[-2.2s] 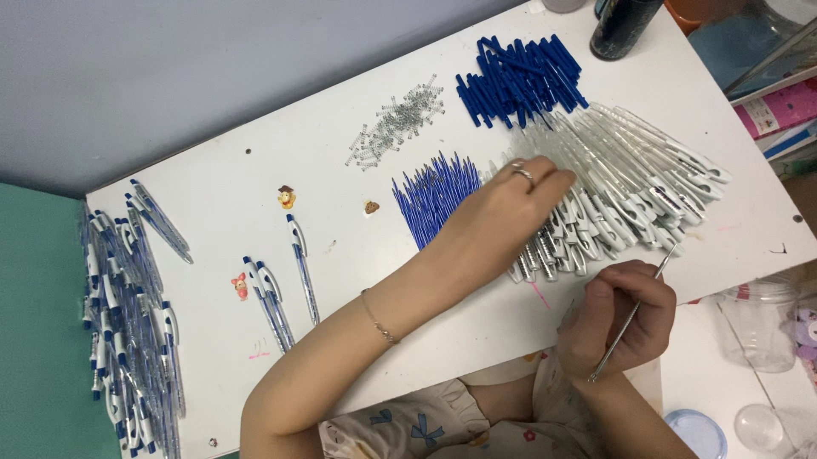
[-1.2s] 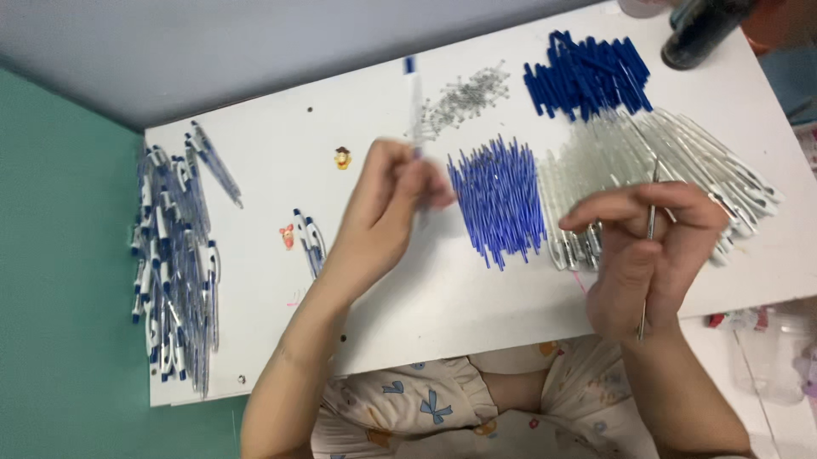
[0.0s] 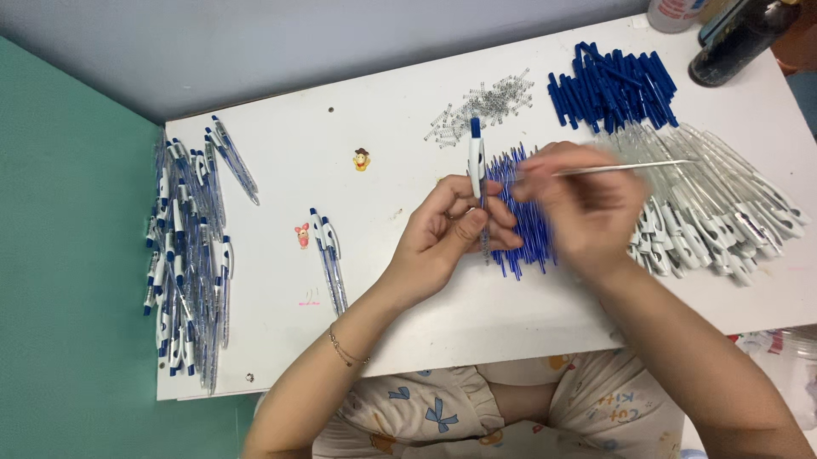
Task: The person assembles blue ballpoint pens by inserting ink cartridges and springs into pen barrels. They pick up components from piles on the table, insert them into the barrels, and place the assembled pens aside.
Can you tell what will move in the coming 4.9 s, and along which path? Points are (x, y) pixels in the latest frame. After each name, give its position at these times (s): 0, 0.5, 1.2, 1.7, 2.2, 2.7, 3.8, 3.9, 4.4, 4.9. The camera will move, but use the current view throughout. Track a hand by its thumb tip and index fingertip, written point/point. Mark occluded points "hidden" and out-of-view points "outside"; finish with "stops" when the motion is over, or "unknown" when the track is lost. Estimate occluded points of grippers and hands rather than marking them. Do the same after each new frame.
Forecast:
thin metal pick tool: (606, 168) (617, 166) (594, 180) (611, 170) (636, 181) hidden (554, 215) (565, 217) (618, 141) (696, 120)
clear pen with white clip: (480, 189) (490, 199) (481, 198) (475, 204) (470, 215) (451, 196) (472, 210) (483, 209) (550, 174) (621, 82)
left hand: (479, 214)/(494, 197) (478, 211)/(498, 191) (471, 205)/(495, 178) (462, 204)/(488, 183) (437, 208)/(480, 184) (443, 191)/(461, 168) (474, 203)/(477, 184) (485, 208)/(482, 180) (492, 217)/(506, 190) (486, 213)/(509, 197)
right hand: (535, 170)/(526, 174) (562, 127)/(557, 139) (531, 135)/(539, 155) (538, 120)/(547, 149) (556, 122)/(613, 184) (640, 53)/(651, 58) (503, 223)/(493, 185) (518, 211)/(508, 188) (567, 156)/(582, 113) (637, 39)/(668, 9)

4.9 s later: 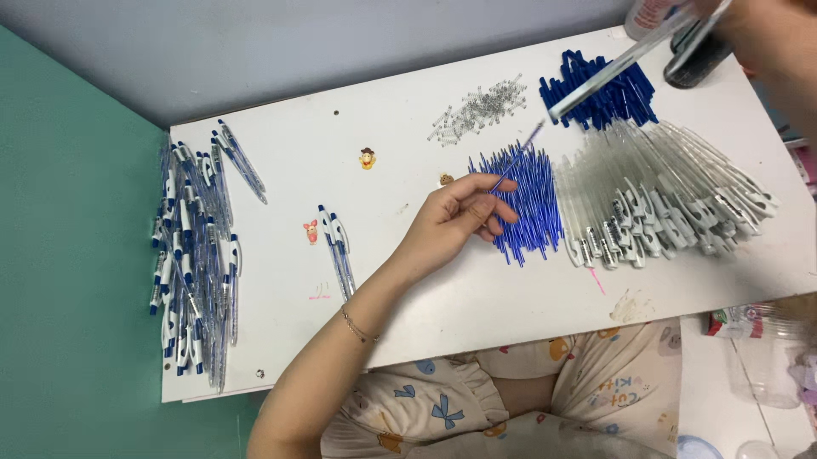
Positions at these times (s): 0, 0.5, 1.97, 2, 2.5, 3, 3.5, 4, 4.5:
thin metal pick tool: (682, 104) (729, 94) (601, 95) (593, 95) (502, 120) (512, 92) (535, 135) (551, 149) (552, 168)
clear pen with white clip: (619, 66) (710, 160) hidden hidden hidden hidden hidden hidden hidden
clear pen with white clip: (343, 259) (343, 259) (343, 259) (343, 259) (343, 259) (377, 238) (419, 212) (471, 179) (471, 178)
blue ink refill: (514, 159) (516, 166) (490, 202) (489, 202) (478, 199) (476, 206) (476, 206) hidden hidden
left hand: (493, 198)/(514, 184) (503, 201)/(513, 204) (503, 219)/(505, 203) (500, 218)/(500, 202) (495, 221)/(485, 205) (349, 244)/(346, 229) (360, 204)/(377, 169) (471, 175)/(454, 133) (472, 175)/(460, 136)
right hand: (627, 35)/(653, 9) (699, 137)/(724, 82) (553, 87)/(549, 97) (551, 87)/(547, 96) (486, 119)/(499, 110) (499, 69)/(500, 78) (495, 130)/(468, 122) (498, 150)/(500, 150) (493, 164)/(499, 169)

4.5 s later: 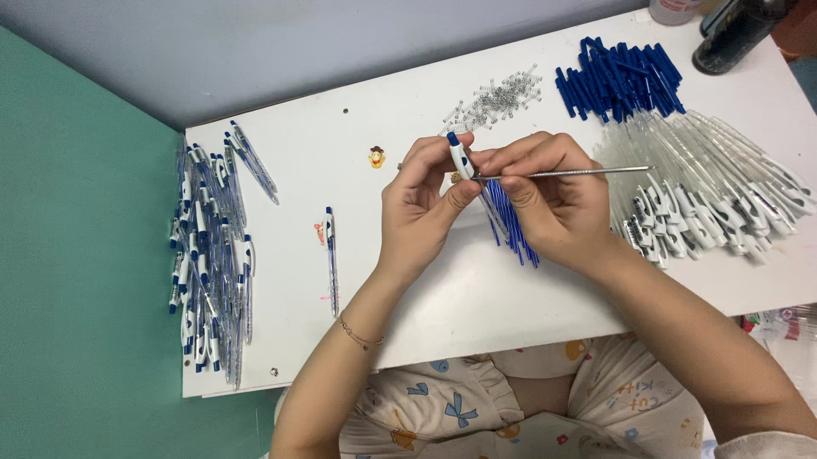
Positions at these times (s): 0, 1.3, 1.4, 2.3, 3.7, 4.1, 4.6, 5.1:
thin metal pick tool: (562, 173) (613, 151) (614, 151) hidden (796, 63) (744, 98) (708, 123) (626, 121)
clear pen with white clip: (475, 186) (467, 195) (469, 195) (473, 228) (657, 81) (765, 138) hidden hidden
left hand: (479, 180)/(466, 140) (484, 184)/(501, 157) (485, 185)/(502, 154) (480, 179)/(497, 159) (500, 206)/(516, 203) (512, 212)/(516, 213) (515, 218)/(516, 219) (525, 226)/(528, 220)
right hand: (499, 171)/(506, 175) (531, 133)/(522, 135) (532, 131)/(531, 135) (623, 53)/(648, 61) (700, 19)/(646, 60) (696, 117)/(719, 139) (669, 139)/(726, 165) (544, 178)/(540, 169)

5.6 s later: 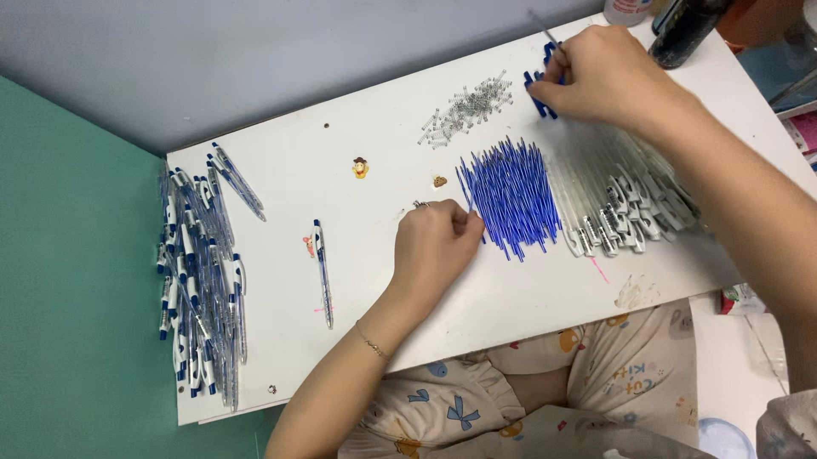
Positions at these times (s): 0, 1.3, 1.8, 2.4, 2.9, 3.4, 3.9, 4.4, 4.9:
thin metal pick tool: (551, 41) hidden (534, 161) (532, 177) (525, 210) (536, 188) (527, 194) (589, 145) (584, 153)
clear pen with white clip: (323, 273) hidden (445, 187) (449, 186) (451, 187) (452, 189) (450, 188) (447, 181) (460, 192)
left hand: (472, 217)/(463, 237) (321, 240)/(307, 230) (457, 191)/(443, 150) (458, 190)/(447, 150) (461, 190)/(438, 154) (464, 193)/(442, 149) (462, 193)/(442, 149) (458, 188)/(451, 147) (469, 200)/(480, 169)
right hand: (540, 91)/(554, 96) (502, 65)/(465, 79) (466, 166)/(467, 160) (465, 171)/(467, 172) (463, 175)/(454, 183) (465, 180)/(467, 183) (464, 177)/(460, 182) (541, 114)/(506, 106) (519, 99)/(519, 122)

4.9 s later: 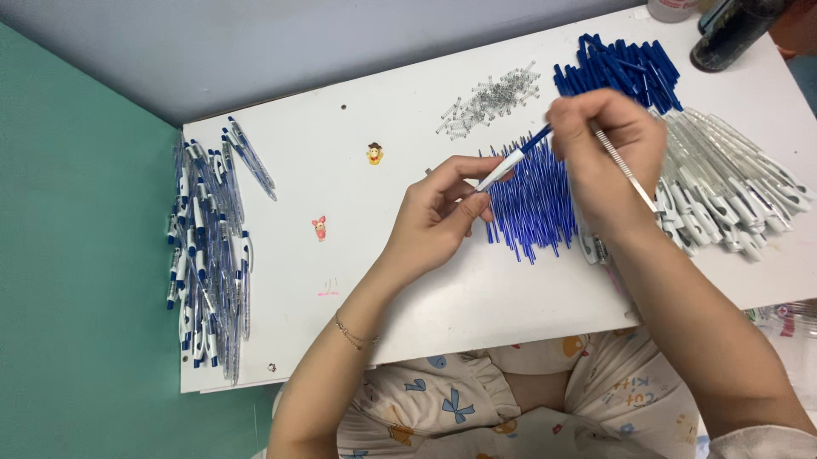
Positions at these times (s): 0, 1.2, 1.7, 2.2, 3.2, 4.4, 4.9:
thin metal pick tool: (615, 157) hidden (606, 149) (644, 136) (490, 85) (715, 155) (669, 156)
clear pen with white clip: (479, 189) (507, 131) (552, 128) hidden hidden hidden hidden
clear pen with white clip: (253, 156) (253, 156) (253, 156) (253, 156) (253, 156) (251, 146) (261, 141)
blue ink refill: hidden hidden hidden (516, 179) (480, 202) hidden hidden
left hand: (487, 196)/(501, 165) (443, 158)/(442, 157) (482, 184)/(498, 164) (499, 199)/(512, 191) (489, 208)/(471, 232) (284, 177)/(261, 166) (266, 168)/(260, 156)
right hand: (551, 93)/(547, 118) (652, 13)/(686, 36) (546, 97)/(524, 111) (559, 107)/(559, 93) (466, 96)/(488, 90) (674, 146)/(692, 128) (597, 111)/(566, 76)

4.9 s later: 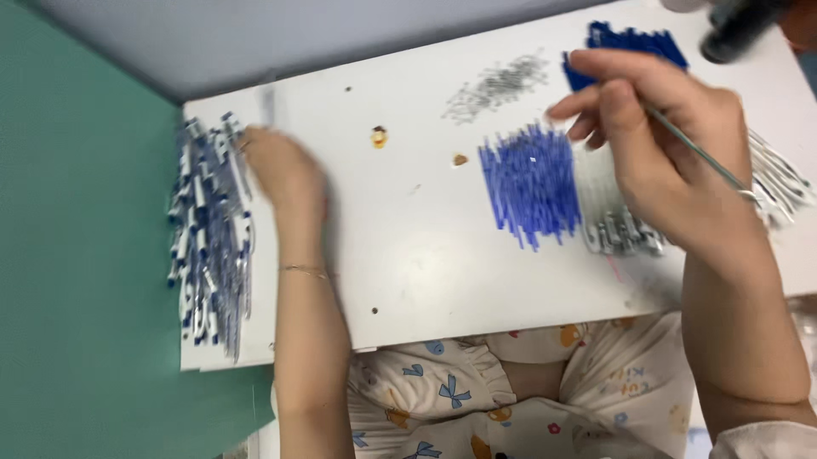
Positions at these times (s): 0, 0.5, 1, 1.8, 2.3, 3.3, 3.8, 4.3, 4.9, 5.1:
thin metal pick tool: (683, 138) (596, 130) (595, 159) (590, 144) (633, 151) (610, 76) (604, 57) (582, 119) (546, 224) (550, 237)
clear pen with white clip: (266, 121) (492, 92) (496, 106) (501, 115) (521, 130) (449, 114) (493, 128) (488, 134) (459, 162) (456, 184)
dark blue pen plunger: hidden hidden hidden hidden (577, 84) (586, 102) hidden hidden hidden hidden
left hand: (270, 150)/(263, 138) (468, 168)/(492, 139) (474, 173)/(483, 157) (484, 180)/(491, 174) (485, 180)/(493, 172) (445, 152)/(443, 147) (460, 161)/(461, 153) (464, 164)/(465, 154) (430, 138)/(413, 113) (401, 123)/(393, 99)
right hand: (612, 90)/(581, 56) (536, 110)/(537, 107) (529, 133)/(536, 126) (541, 122)/(548, 124) (588, 74)/(570, 83) (608, 56)/(617, 62) (620, 41)/(646, 33) (597, 4)/(586, 22) (497, 205)/(490, 182) (497, 219)/(494, 191)

